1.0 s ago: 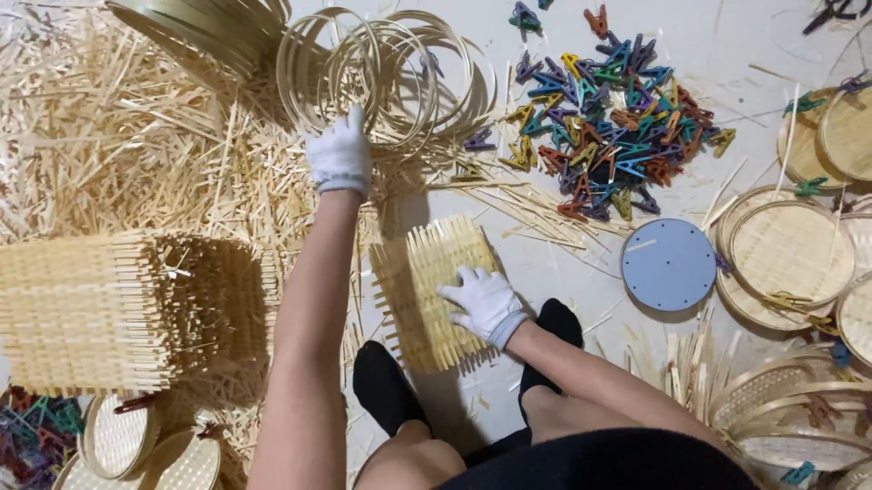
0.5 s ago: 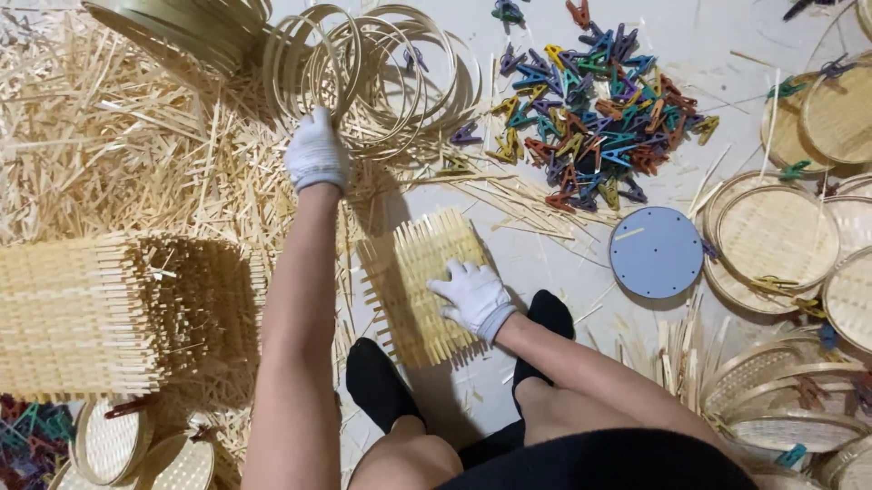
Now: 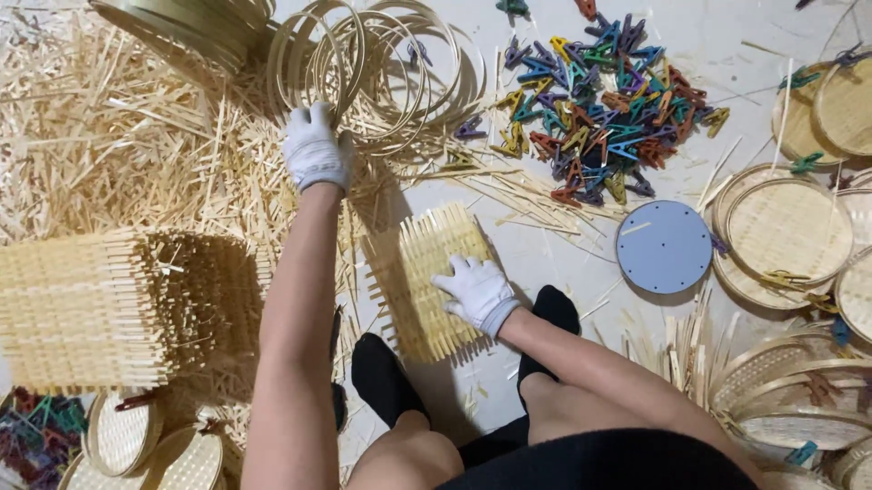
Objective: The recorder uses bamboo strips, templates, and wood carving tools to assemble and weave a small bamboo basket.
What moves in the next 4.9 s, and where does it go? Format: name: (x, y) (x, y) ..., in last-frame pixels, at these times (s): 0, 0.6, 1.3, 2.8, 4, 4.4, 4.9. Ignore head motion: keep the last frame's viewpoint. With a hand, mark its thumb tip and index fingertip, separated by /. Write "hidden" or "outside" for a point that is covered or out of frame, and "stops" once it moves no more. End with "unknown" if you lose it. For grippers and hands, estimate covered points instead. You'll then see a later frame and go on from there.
thin bamboo hoop: (319, 63) (303, 222) (368, 246) (434, 292) (433, 276) (437, 264) (436, 267)
thin bamboo hoop: hidden (301, 219) (368, 235) (265, 166) stops
left hand: (342, 131)/(326, 108) (287, 291)/(286, 282) (399, 330)/(387, 315) (384, 310)/(372, 276) (387, 288)/(377, 274) (388, 275)/(379, 261) (391, 278)/(381, 247)
right hand: (448, 309)/(436, 281) (431, 305)/(422, 276) (421, 330)/(414, 317) (498, 262)/(481, 249) (474, 251)/(474, 235) (478, 242)/(477, 225) (481, 253)/(482, 233)

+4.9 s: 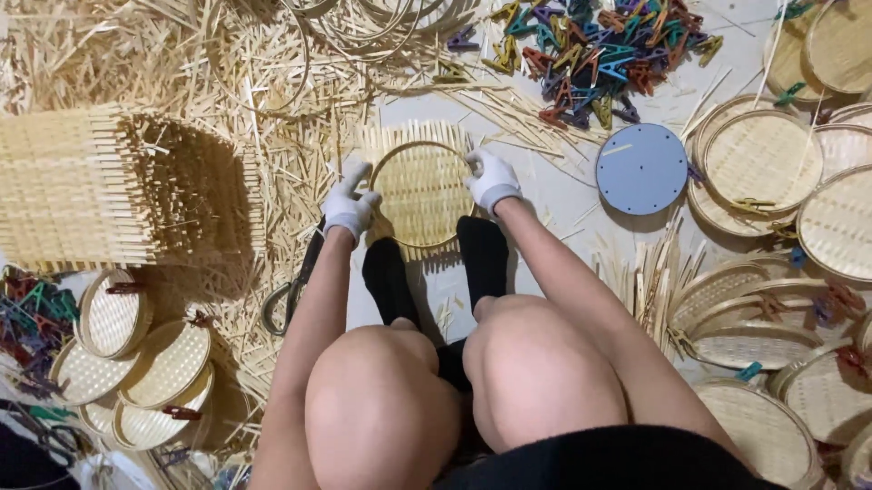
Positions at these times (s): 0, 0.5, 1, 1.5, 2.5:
woven bamboo mat: (420, 193) (414, 222) (416, 226) (417, 238) (419, 236)
thin bamboo hoop: (421, 195) (423, 231) (422, 231) (425, 242) (430, 238)
left hand: (376, 203)/(368, 172) (378, 235)/(371, 208) (375, 234)/(371, 210) (388, 216)/(388, 201) (407, 206)/(418, 186)
right hand: (467, 186)/(469, 167) (470, 208)/(468, 189) (469, 211)/(464, 196) (442, 204)/(438, 189) (433, 190)/(430, 186)

